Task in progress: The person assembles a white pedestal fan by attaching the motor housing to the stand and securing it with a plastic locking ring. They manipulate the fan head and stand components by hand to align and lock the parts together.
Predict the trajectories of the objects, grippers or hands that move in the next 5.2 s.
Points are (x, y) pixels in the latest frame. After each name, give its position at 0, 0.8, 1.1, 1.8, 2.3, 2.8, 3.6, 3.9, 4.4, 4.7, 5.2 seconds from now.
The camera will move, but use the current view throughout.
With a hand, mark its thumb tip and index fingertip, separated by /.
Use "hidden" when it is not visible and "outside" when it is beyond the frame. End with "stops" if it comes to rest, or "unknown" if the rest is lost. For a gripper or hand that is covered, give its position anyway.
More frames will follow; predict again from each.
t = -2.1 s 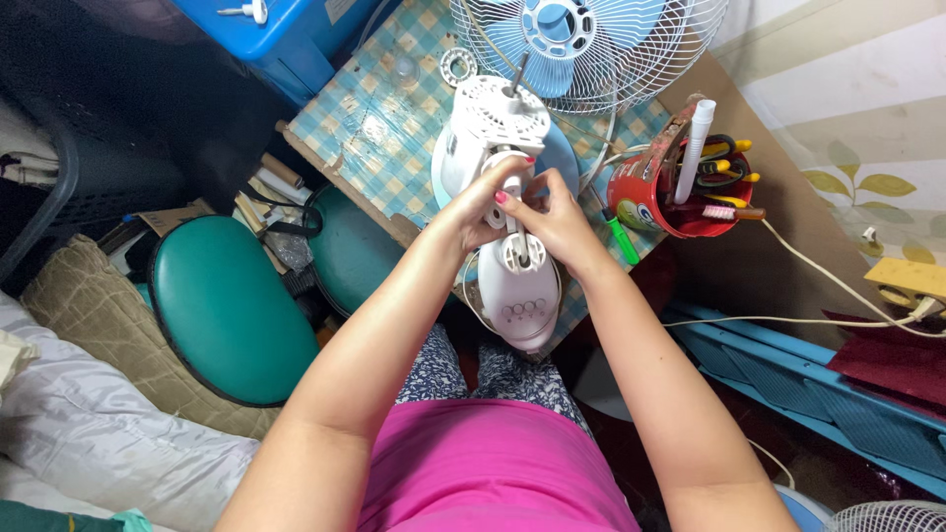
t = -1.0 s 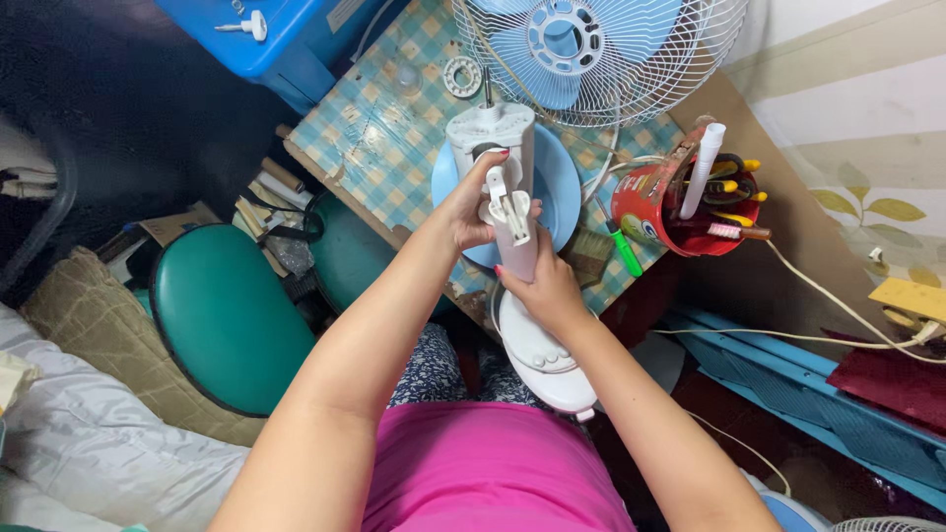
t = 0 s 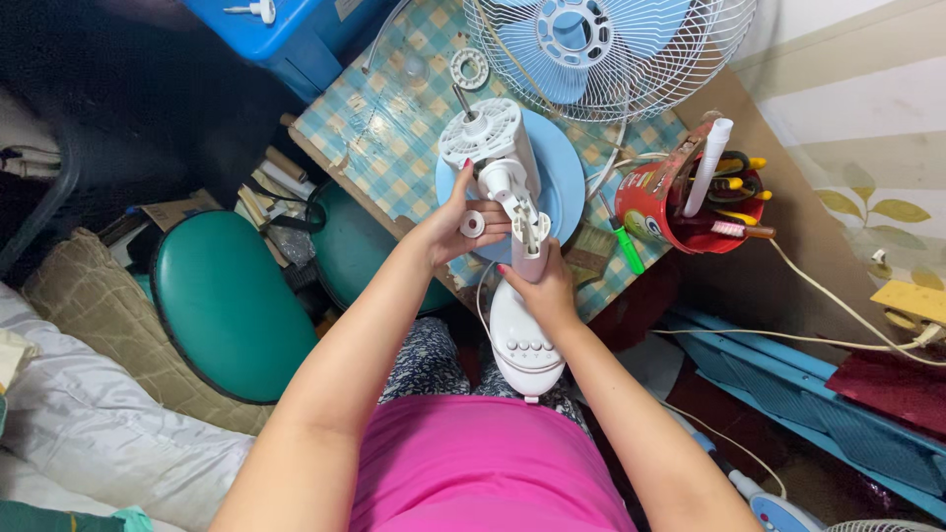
white fan motor housing: (489, 148) (511, 147) (530, 152) stops
white fan stand with buttons: (528, 313) (521, 307) (524, 308) (511, 303) stops
small white plastic washer: (471, 223) (476, 231) (474, 231) (459, 250) (528, 312) (564, 326) (492, 349) (458, 288) (464, 267) (473, 279) (464, 294)
pink toothbrush: (714, 226) (714, 226) (714, 226) (726, 220) (742, 210) (595, 335) (508, 399) (525, 355) (514, 316) (514, 318) (613, 338)
left hand: (467, 164)/(510, 211) (490, 188)/(508, 207) (490, 194)/(507, 206) (455, 224)/(490, 212) (487, 257)/(572, 247) (495, 297)/(566, 256) (487, 371)/(497, 309) (422, 300)/(493, 244) (448, 285)/(486, 234) (447, 287)/(493, 248) (446, 309)/(486, 260)
right hand: (501, 269)/(535, 243) (513, 270)/(549, 231) (519, 278)/(554, 238) (739, 231)/(760, 227) (768, 212)/(790, 201) (559, 356)/(569, 307) (570, 352)/(498, 346) (514, 393)/(483, 399) (529, 364)/(526, 358) (520, 362)/(520, 369) (617, 375)/(603, 374)

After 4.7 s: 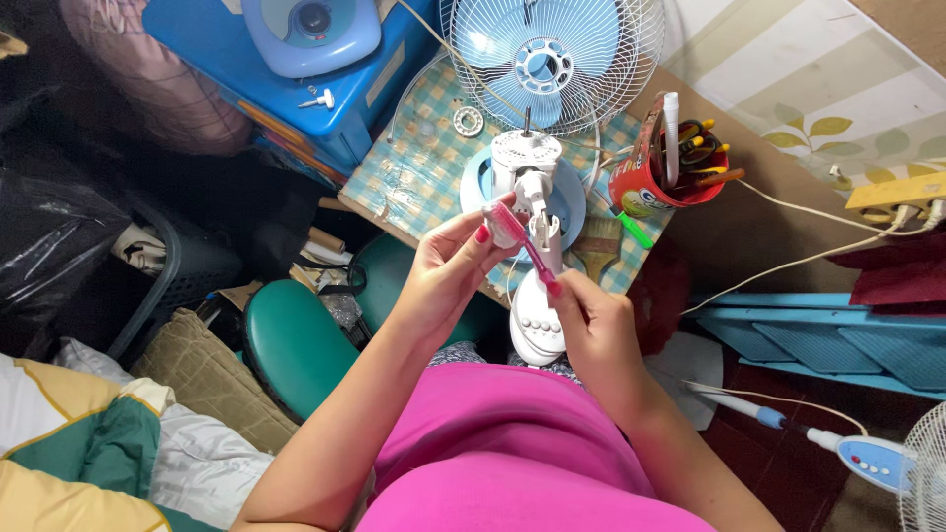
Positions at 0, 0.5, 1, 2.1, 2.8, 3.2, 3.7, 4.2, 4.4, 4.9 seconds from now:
small white plastic washer: (501, 226) (498, 234) (500, 249) (513, 266) (545, 283) (535, 254) (538, 263) (539, 266) (542, 249) (510, 238)
pink toothbrush: (538, 263) (618, 256) (547, 273) (686, 201) (677, 199) stops
left hand: (485, 231)/(509, 204) (488, 242)/(507, 209) (509, 268)/(510, 230) (506, 268)/(508, 259) (534, 288)/(553, 283) (526, 266)/(513, 245) (531, 283)/(524, 264) (532, 279)/(525, 264) (518, 268)/(502, 245) (508, 262)/(496, 232)
right hand: (552, 287)/(554, 300) (628, 275)/(619, 285) (569, 292)/(566, 287) (713, 202)/(713, 197) (560, 274)/(552, 267) (554, 255)/(548, 244) (544, 286)/(544, 251) (546, 285)/(545, 255) (542, 269)/(548, 235) (513, 253)/(516, 226)

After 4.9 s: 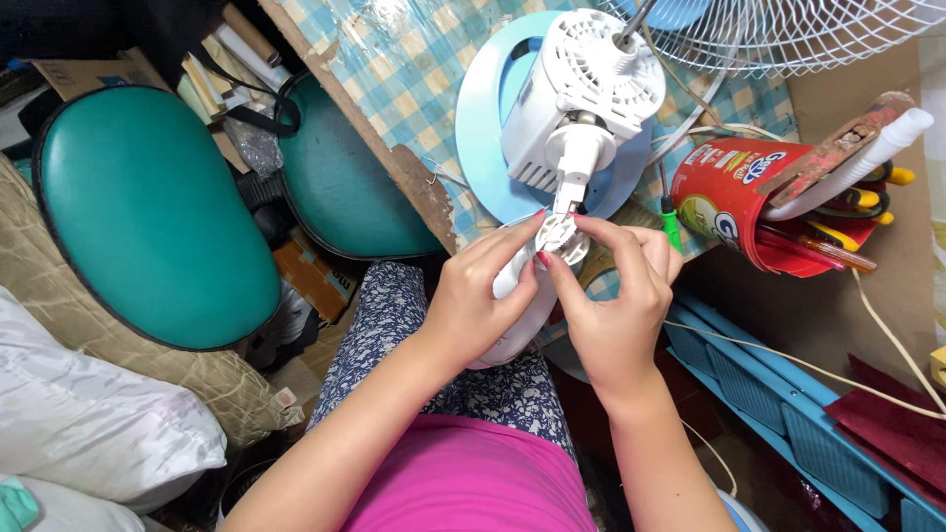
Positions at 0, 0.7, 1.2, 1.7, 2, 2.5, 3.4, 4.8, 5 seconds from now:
white fan motor housing: (584, 93) (584, 93) (584, 93) (584, 93) (584, 93) (584, 93) (591, 95) (698, 117) (707, 85)
white fan stand with buttons: (520, 303) (526, 299) (521, 306) (521, 308) (522, 309) (524, 308) (523, 301) (533, 293) (529, 282)
small white plastic washer: (556, 233) (555, 229) (557, 234) (554, 232) (553, 230) (552, 227) (546, 229) (538, 229) (543, 207)
left hand: (532, 267)/(538, 211) (529, 267)/(551, 209) (543, 262)/(553, 212) (546, 256)/(545, 207) (548, 254)/(547, 206) (548, 251)/(544, 209) (544, 248)/(534, 220) (537, 248)/(530, 219) (541, 224)/(535, 200)
right hand: (548, 258)/(578, 224) (545, 254)/(575, 225) (548, 252)/(573, 225) (549, 262)/(579, 230) (557, 250)/(576, 226) (560, 241)/(573, 222) (597, 134)/(554, 145) (580, 223)/(625, 163) (585, 191)/(664, 129)

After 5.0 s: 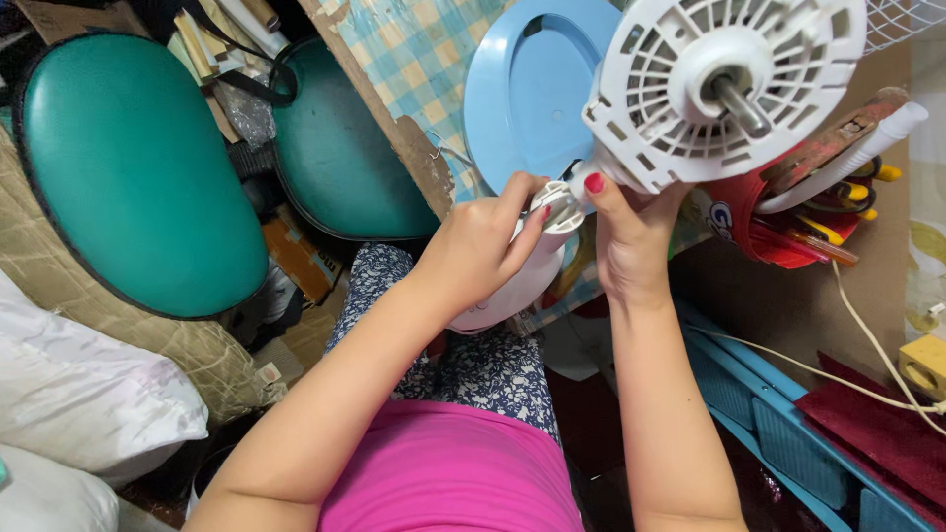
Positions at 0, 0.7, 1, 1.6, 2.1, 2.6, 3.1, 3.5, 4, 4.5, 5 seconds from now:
white fan motor housing: (717, 81) (739, 83) (728, 87) (678, 49) (617, 55) (605, 80) (610, 101) stops
white fan stand with buttons: (525, 273) (528, 265) (527, 262) (523, 251) (547, 284) (533, 291) (501, 287) (495, 285) (513, 302) (510, 300) (506, 291)
left hand: (546, 213)/(541, 188) (546, 204)/(535, 183) (545, 202)/(538, 178) (558, 168)/(555, 160) (568, 178)/(567, 166) (540, 205)/(548, 195) (528, 212)/(535, 211) stops
right hand: (592, 181)/(671, 124) (613, 172)/(644, 121) (590, 183)/(628, 138) (587, 144)/(727, 92) (607, 144)/(676, 89) (581, 174)/(627, 138) (578, 195)/(610, 173) (547, 253)/(561, 236) (549, 240)/(547, 224) (562, 232)/(551, 223) (554, 234)/(547, 232)

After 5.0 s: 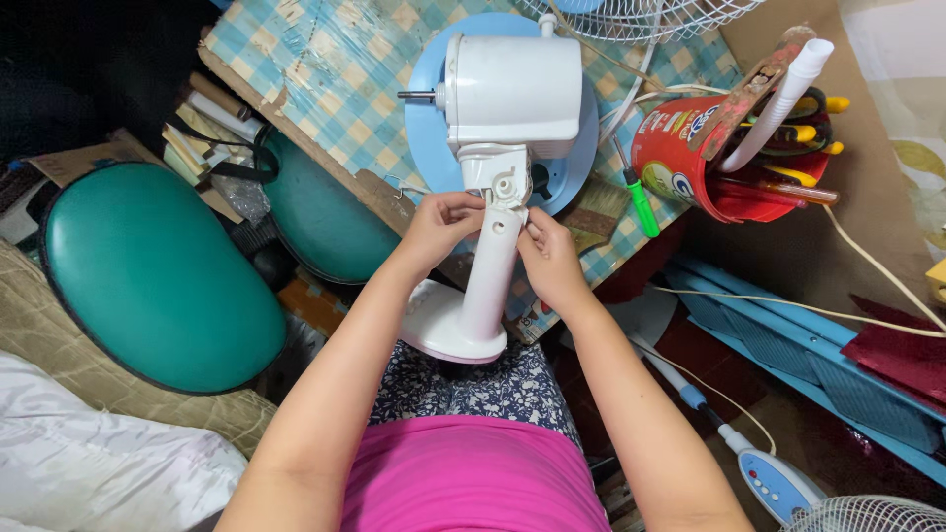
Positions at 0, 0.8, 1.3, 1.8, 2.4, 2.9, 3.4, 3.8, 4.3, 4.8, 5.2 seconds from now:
white fan motor housing: (513, 92) (496, 96) (622, 20) hidden hidden hidden hidden hidden hidden hidden hidden
white fan stand with buttons: (485, 293) (493, 319) (519, 503) outside outside outside outside outside outside outside outside
left hand: (486, 217)/(491, 208) (490, 160)/(516, 169) (526, 279)/(562, 214) (592, 367)/(632, 249) outside/(795, 473) outside outside outside outside outside/(515, 508) outside
right hand: (513, 228)/(506, 228) (512, 235)/(500, 231) (568, 393)/(558, 366) (604, 473)/(594, 455) outside/(643, 522) outside outside/(667, 505) outside outside outside outside

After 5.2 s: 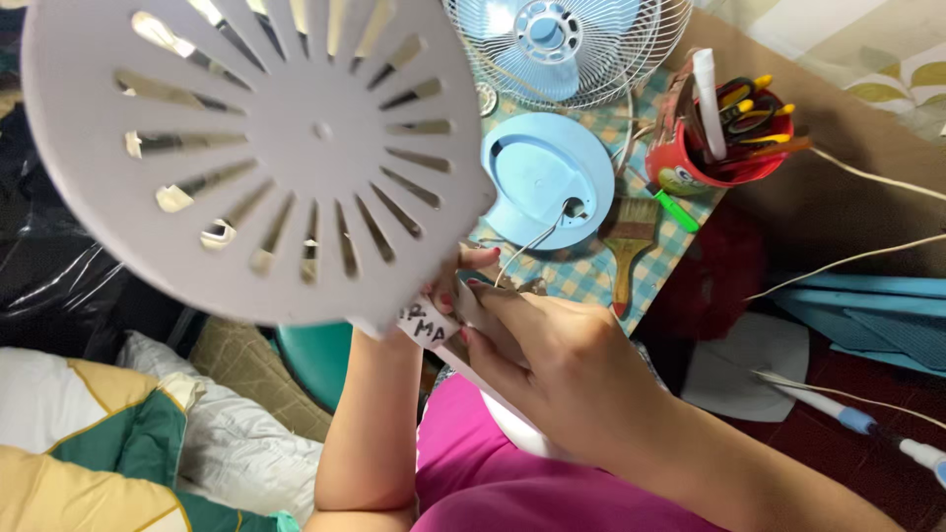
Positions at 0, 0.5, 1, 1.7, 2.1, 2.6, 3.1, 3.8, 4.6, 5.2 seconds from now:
white fan motor housing: (266, 148) (353, 138) (382, 120) (434, 117) (449, 124) (456, 120) (402, 141) (254, 219) (333, 197) (499, 151)
white fan stand with buttons: (495, 387) (521, 378) (530, 359) (506, 333) (501, 334) (503, 336) (500, 354) (501, 388) (509, 386) (518, 373)
left hand: (349, 244)/(438, 189) (383, 264)/(439, 204) (437, 231)/(482, 189) (448, 185)/(478, 161) (451, 177)/(453, 159) (451, 175)/(457, 158) (421, 224)/(443, 180) (376, 336)/(383, 266) (446, 306)/(447, 280) (483, 250)/(478, 207)
right hand: (473, 344)/(483, 315) (503, 319)/(510, 291) (512, 285)/(515, 282) (479, 309)/(496, 263) (483, 282)/(496, 260) (515, 235)/(513, 222) (488, 283)/(492, 273) (501, 342)/(488, 307) (516, 336)/(511, 308) (533, 317)/(525, 290)

